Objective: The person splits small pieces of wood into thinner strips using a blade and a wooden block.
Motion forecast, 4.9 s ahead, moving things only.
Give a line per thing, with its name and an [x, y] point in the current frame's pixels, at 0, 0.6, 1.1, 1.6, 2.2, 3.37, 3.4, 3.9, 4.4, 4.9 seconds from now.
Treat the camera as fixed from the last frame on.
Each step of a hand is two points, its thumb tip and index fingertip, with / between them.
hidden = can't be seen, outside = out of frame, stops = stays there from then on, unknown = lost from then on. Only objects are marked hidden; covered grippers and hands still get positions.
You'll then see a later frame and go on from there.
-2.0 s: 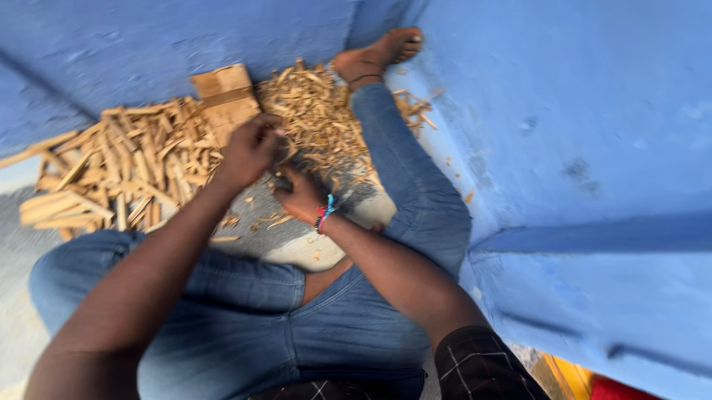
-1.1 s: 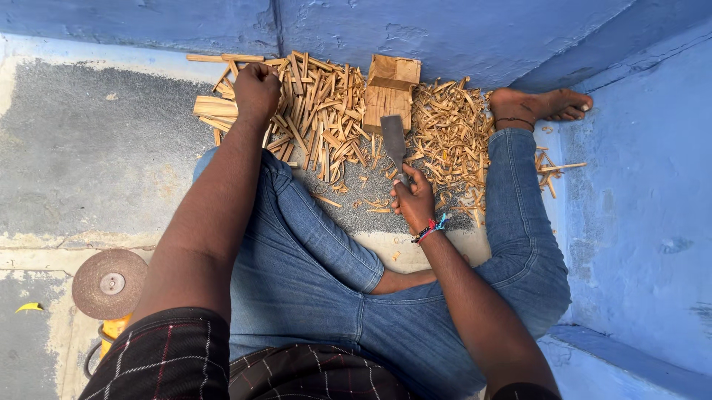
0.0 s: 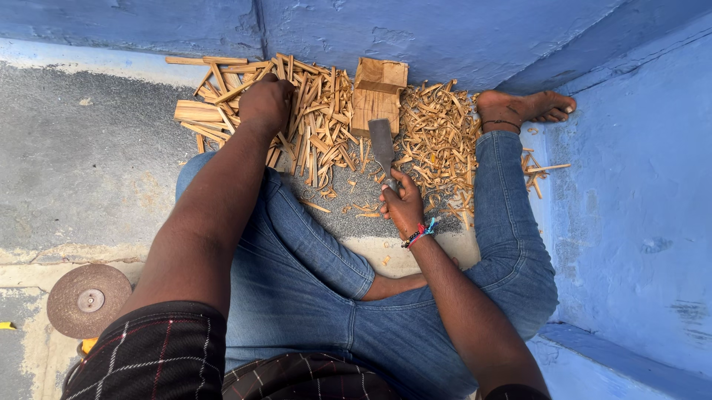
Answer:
wide metal chisel: [385, 161] [384, 160] [386, 162] [388, 161] [400, 147] [390, 155] [389, 155] [382, 162] [374, 157] [367, 147]
thin wooden stick: hidden hidden [297, 90] [314, 117] [350, 108] [374, 105] [373, 106] [371, 103] [372, 110] [372, 110]
left hand: [281, 102]/[292, 88] [294, 83]/[300, 74] [296, 77]/[293, 73] [307, 99]/[310, 102] [369, 105]/[359, 104] [362, 133]/[363, 126] [360, 133]/[363, 126] [362, 131]/[366, 122] [390, 193]/[392, 190] [389, 187]/[390, 184]
right hand: [384, 188]/[391, 170] [382, 187]/[391, 171] [383, 189]/[392, 173] [386, 188]/[392, 170] [398, 170]/[409, 154] [385, 180]/[394, 165] [384, 181]/[392, 166] [376, 190]/[390, 168] [366, 211]/[368, 208] [361, 204]/[361, 209]

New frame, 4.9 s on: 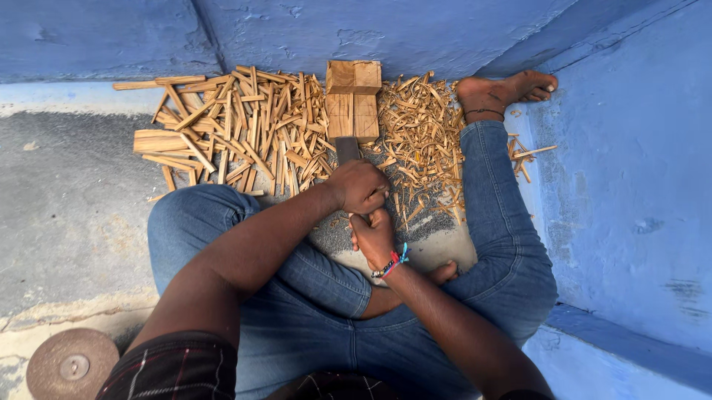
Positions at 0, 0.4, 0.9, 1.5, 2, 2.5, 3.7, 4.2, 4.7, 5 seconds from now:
wide metal chisel: [349, 157] [349, 157] [350, 150] [348, 140] [351, 119] [367, 128] [390, 153] [375, 165] stops
left hand: [378, 198]/[379, 193] [379, 195]/[377, 191] [380, 188]/[378, 185] [380, 172]/[376, 174] [382, 157]/[384, 155] [352, 121]/[356, 117] [349, 142]/[357, 130] [338, 138]/[347, 123] [346, 141]/[346, 132] [349, 140]/[348, 126]
right hand: [350, 216]/[352, 222] [349, 217]/[352, 219] [349, 207]/[352, 209] [347, 192]/[350, 197] [348, 181]/[350, 183] [363, 156]/[369, 134] [386, 181]/[393, 158] [375, 186]/[379, 168] stops

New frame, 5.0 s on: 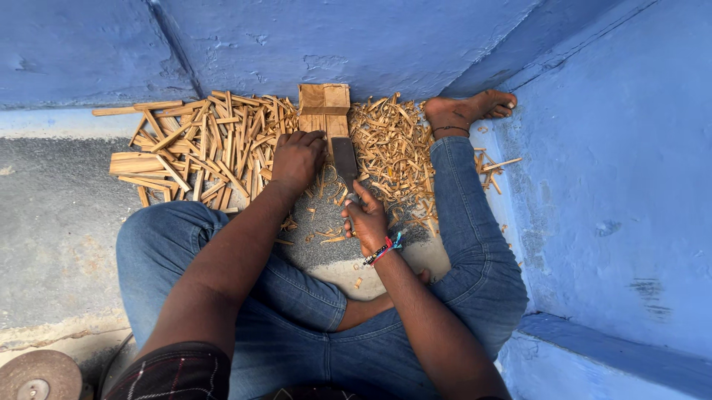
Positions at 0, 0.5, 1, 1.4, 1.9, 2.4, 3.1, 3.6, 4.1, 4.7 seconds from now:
wide metal chisel: [348, 179] [349, 184] [336, 171] [333, 161] [326, 121] [376, 172] [355, 186] [335, 161] [333, 145] [334, 122]
left hand: [323, 154]/[322, 141] [328, 154]/[328, 132] [371, 203]/[363, 205] [369, 186]/[364, 190] [360, 137]/[356, 145] [325, 145]/[333, 134] [327, 153]/[328, 140] [367, 194]/[363, 194] [367, 174]/[361, 179] [368, 148]/[367, 152]
right hand: [346, 201]/[354, 181] [346, 208]/[356, 185] [340, 228]/[342, 226] [339, 218]/[339, 217] [335, 175]/[335, 165] [371, 188]/[381, 171] [351, 207]/[361, 186] [338, 216]/[340, 217] [333, 202]/[335, 204] [333, 177]/[333, 175]

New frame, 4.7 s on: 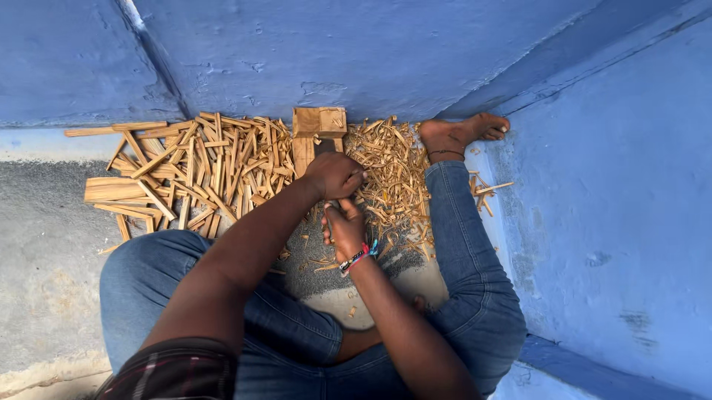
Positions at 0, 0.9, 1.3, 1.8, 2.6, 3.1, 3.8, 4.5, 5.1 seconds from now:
wide metal chisel: [326, 150] [365, 184] [348, 198] [346, 220] [321, 163] [344, 173] [356, 181] [354, 189] [345, 202]
thin wooden stick: [320, 149] [315, 147] [320, 147] [321, 156] [321, 156] [321, 156] [323, 175] [320, 159] [321, 155]
left hand: [360, 177]/[359, 179] [313, 179]/[322, 161] [314, 174]/[319, 167] [346, 201]/[355, 190] [357, 190]/[358, 193] [308, 155]/[308, 155] [314, 170]/[325, 161] [319, 185]/[323, 163] [305, 164]/[315, 152]
right hand: [325, 205]/[325, 203] [360, 216]/[371, 190] [344, 222]/[353, 200] [331, 241]/[335, 225] [324, 215]/[328, 218] [340, 201]/[350, 179] [349, 210]/[361, 186] [347, 210]/[359, 189] [343, 225]/[350, 205]

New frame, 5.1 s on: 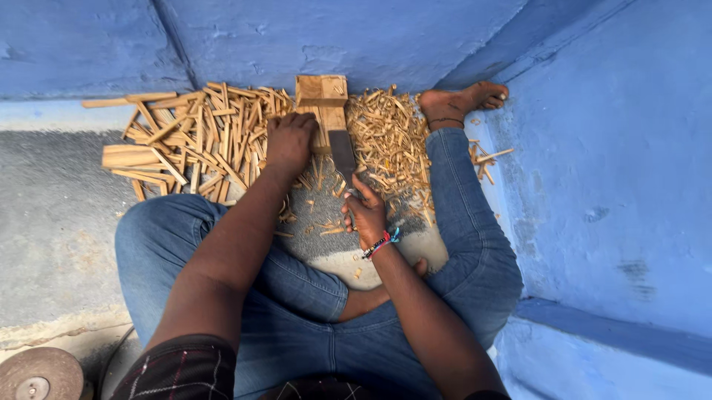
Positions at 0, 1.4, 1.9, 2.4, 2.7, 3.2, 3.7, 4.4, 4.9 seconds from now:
wide metal chisel: [346, 173] [332, 155] [325, 141] [323, 124] [360, 144] [345, 166] [328, 150] [314, 129] [348, 147]
left hand: [305, 136]/[314, 124] [368, 191]/[358, 192] [364, 168]/[349, 173] [357, 127]/[350, 139] [298, 130]/[305, 118] [307, 144]/[317, 129] [354, 173]/[353, 175] [355, 140]/[346, 153] [301, 134]/[313, 121]
right hand: [345, 196]/[351, 176] [337, 210]/[341, 204] [333, 193]/[334, 190] [329, 175]/[331, 164] [351, 173]/[362, 153] [341, 188]/[348, 169] [332, 200]/[334, 189] [325, 177]/[324, 177] [341, 171]/[351, 151]

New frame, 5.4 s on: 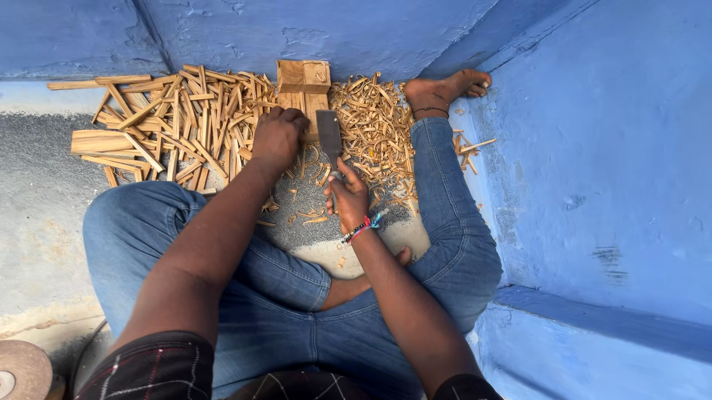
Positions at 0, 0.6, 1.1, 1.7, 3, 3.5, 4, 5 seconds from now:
wide metal chisel: [333, 154] [313, 142] [303, 125] [302, 108] [323, 138] [323, 144] stops
thin wooden stick: [305, 106] [301, 100] [301, 100] hidden [325, 165] [345, 161] hidden hidden
left hand: [299, 135]/[306, 123] [348, 168]/[344, 170] [343, 149]/[337, 153] [330, 113]/[328, 119] [315, 152]/[324, 145] [339, 179]/[341, 165] [337, 197]/[341, 173] [218, 111]/[210, 100]
right hand: [330, 180]/[336, 158] [324, 195]/[324, 193] [318, 178]/[318, 178] [310, 151]/[308, 146] [323, 171]/[328, 146] [346, 165]/[343, 154] [405, 143]/[405, 143] [351, 180]/[351, 160]

